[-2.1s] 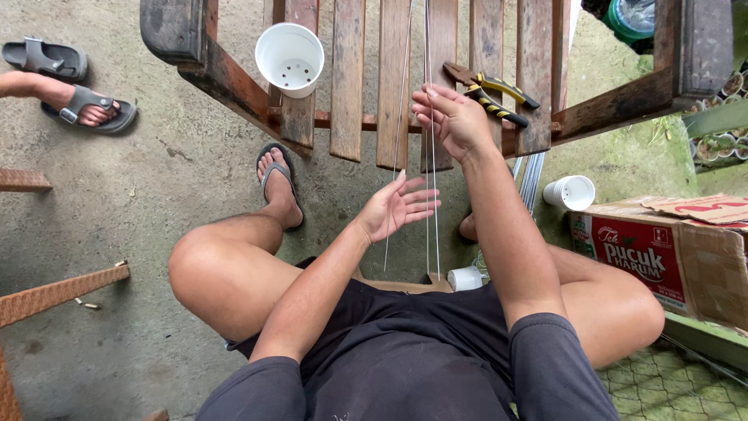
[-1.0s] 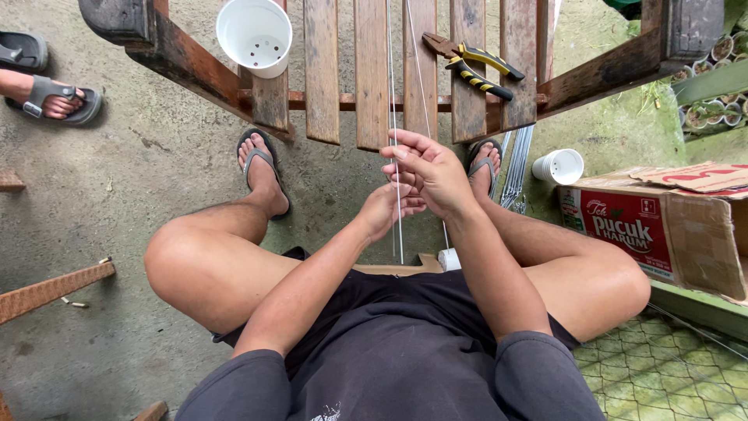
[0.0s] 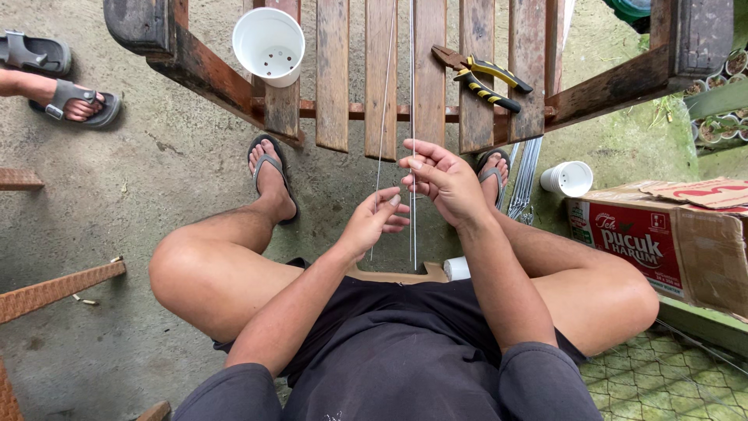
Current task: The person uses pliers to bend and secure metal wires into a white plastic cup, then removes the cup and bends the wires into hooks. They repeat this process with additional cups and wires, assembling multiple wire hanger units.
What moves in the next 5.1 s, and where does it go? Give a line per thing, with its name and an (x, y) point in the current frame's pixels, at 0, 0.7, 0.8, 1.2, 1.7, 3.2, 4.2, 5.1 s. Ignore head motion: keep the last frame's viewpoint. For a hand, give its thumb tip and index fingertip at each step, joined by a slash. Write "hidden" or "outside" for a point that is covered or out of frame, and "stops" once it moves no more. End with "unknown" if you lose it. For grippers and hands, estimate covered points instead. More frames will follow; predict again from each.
yellow and black pliers: (472, 70) (472, 70) (472, 70) (472, 70) (472, 70) (472, 70) (472, 70) (480, 94)
three-strand metal wire hanger: (414, 134) (406, 139) (407, 139) (404, 142) (411, 142) (417, 150) (410, 159) (409, 168)
left hand: (394, 198)/(400, 191) (406, 193)/(425, 200) (405, 195)/(423, 202) (403, 205)/(416, 208) (402, 210)/(410, 214) (377, 219)/(388, 212) (371, 231)/(358, 208) (407, 268)/(423, 271)
right hand: (418, 162)/(408, 143) (408, 170)/(400, 151) (407, 173)/(399, 154) (406, 181)/(397, 161) (411, 180)/(402, 160) (421, 180)/(411, 159) (412, 210)/(402, 188) (471, 103)/(491, 84)

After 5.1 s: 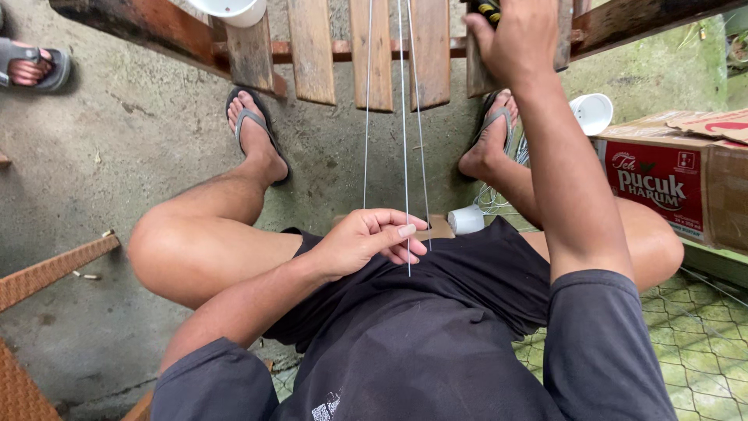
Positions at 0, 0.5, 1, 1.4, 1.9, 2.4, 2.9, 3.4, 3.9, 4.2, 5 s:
yellow and black pliers: (487, 9) (481, 128) (473, 279) (467, 276) (467, 277) (468, 277) (466, 278) (466, 278) (460, 278) (460, 273) (467, 292)
three-strand metal wire hanger: (404, 111) (411, 169) (413, 189) (418, 190) (418, 189) (419, 188) (417, 185) (418, 182) (419, 179) (414, 182) (406, 197)
left hand: (406, 226)/(424, 227) (412, 241)/(430, 244) (415, 257)/(423, 272) (416, 258)/(423, 273) (416, 259)/(425, 272) (417, 258)/(426, 272) (417, 258)/(424, 273) (416, 259)/(422, 274) (417, 262)/(418, 276) (417, 264)/(422, 277) (403, 263)/(416, 269)

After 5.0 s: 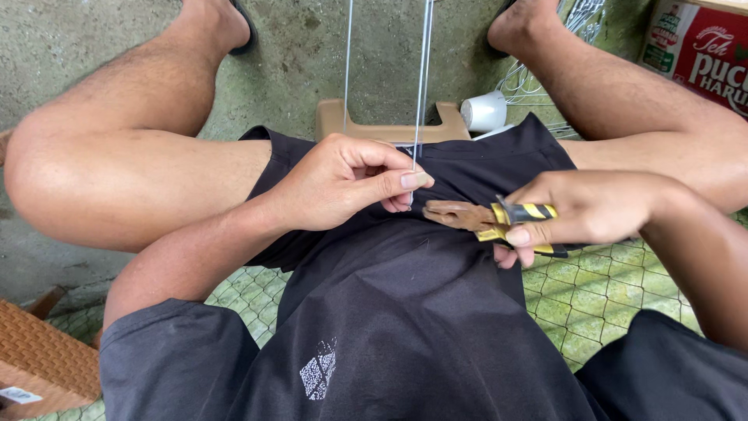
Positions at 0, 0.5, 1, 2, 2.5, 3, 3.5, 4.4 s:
yellow and black pliers: (493, 220) (475, 203) (469, 205) (476, 195) (478, 192) (602, 2) outside outside
three-strand metal wire hanger: (422, 76) (432, 81) (424, 83) (416, 77) (419, 62) (425, 13) outside outside
left hand: (411, 177)/(425, 183) (413, 188)/(428, 193) (411, 193)/(426, 202) (414, 184)/(417, 191) (413, 180)/(418, 186) (414, 167)/(424, 165) (425, 174)/(436, 171) (428, 150)/(442, 151)
right hand: (510, 240)/(522, 259) (496, 220)/(528, 242) (485, 225)/(514, 245) (483, 238)/(480, 223) (482, 232)/(495, 215) unknown

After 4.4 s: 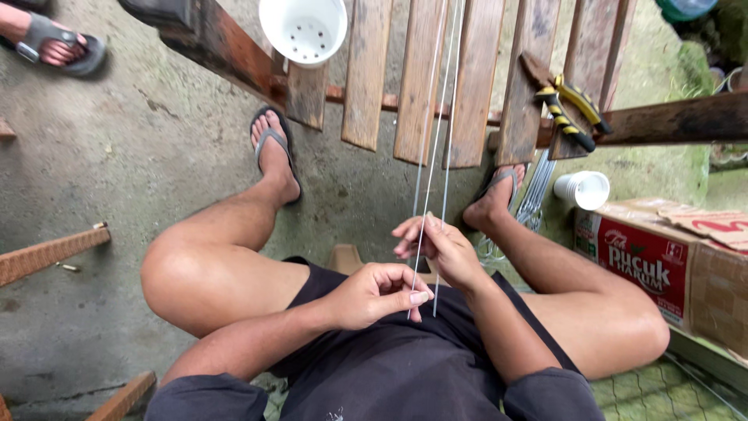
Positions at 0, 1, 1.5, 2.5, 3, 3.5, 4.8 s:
yellow and black pliers: (556, 94) (556, 94) (556, 94) (556, 94) (556, 94) (556, 94) (574, 213)
three-strand metal wire hanger: (435, 152) (456, 122) (472, 112) (473, 129) (465, 151) (440, 179) (419, 230)
left hand: (418, 297)/(427, 299) (399, 245)/(410, 242) (403, 238)/(409, 225) (409, 262)/(419, 248) (395, 257)/(399, 237) (400, 272)/(405, 265) (407, 319)/(417, 316)
right hand: (432, 219)/(411, 238) (459, 194)/(441, 209) (459, 197)/(444, 206) (465, 216)/(447, 232) (453, 226)/(434, 226) (424, 250)/(407, 241) (533, 223)/(538, 217)

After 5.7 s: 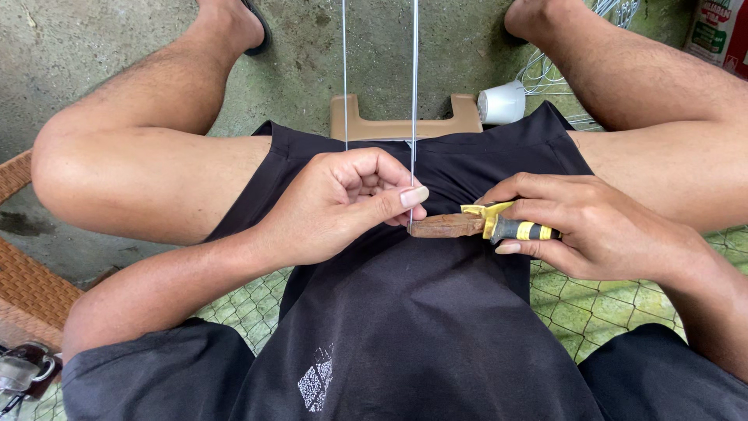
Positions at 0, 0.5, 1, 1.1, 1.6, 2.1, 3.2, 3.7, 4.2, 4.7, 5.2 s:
yellow and black pliers: (489, 222) (492, 219) (489, 214) (487, 213) (475, 210) (479, 199) (472, 222) (471, 219) (468, 216) (465, 203) (468, 194)
three-strand metal wire hanger: (415, 82) (421, 80) (422, 73) (421, 73) (422, 74) (407, 78) (408, 75) (410, 74) (412, 74) (414, 72) (403, 44)
left hand: (411, 195)/(416, 198) (419, 191)/(421, 195) (419, 191)/(419, 196) (417, 188)/(417, 195) (416, 183)/(416, 191) (406, 176)/(408, 182) (400, 186)/(406, 186) (403, 188)/(407, 191) (403, 188)/(407, 188) (405, 182)/(410, 182) (398, 168)/(403, 164)
right hand: (506, 255)/(496, 228) (515, 248)/(505, 221) (507, 247)/(503, 214) (501, 246)/(499, 214) (510, 216)/(525, 202) (510, 214)/(501, 188) (508, 231)/(524, 260) (501, 248)/(529, 245) (484, 258)/(507, 234) (484, 234)/(483, 210) (485, 231)/(489, 205)

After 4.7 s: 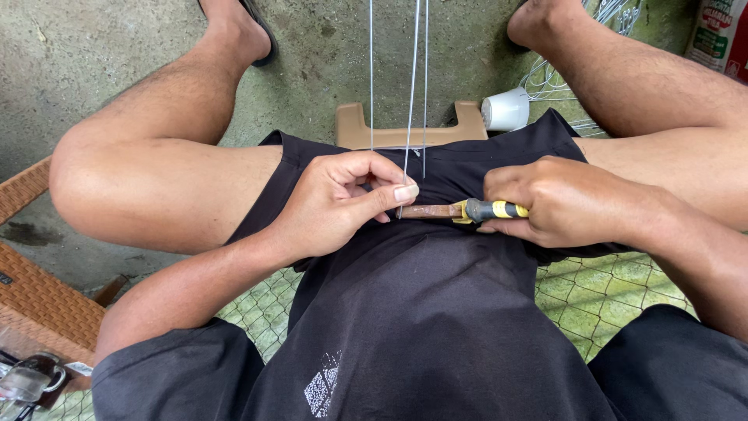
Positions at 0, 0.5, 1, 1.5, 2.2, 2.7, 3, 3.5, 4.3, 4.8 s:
yellow and black pliers: (465, 212) (467, 203) outside outside hidden hidden hidden hidden hidden hidden
three-strand metal wire hanger: (413, 82) (401, 56) outside outside outside outside outside outside outside outside
left hand: (406, 191)/(411, 190) (398, 177)/(404, 173) (405, 163)/(410, 162) (421, 168)/(439, 156) (424, 181)/(443, 161) (433, 172)/(438, 165) (425, 151)/(429, 153) (408, 103)/(423, 90) (393, 74)/(406, 52) (397, 71)/(409, 51)
right hand: (485, 240)/(484, 217) (486, 237)/(490, 211) outside outside (492, 37)/(511, 2) (430, 51)/(412, 28) (472, 39)/(458, 8) (487, 11)/outside (447, 12)/outside outside/(472, 7)

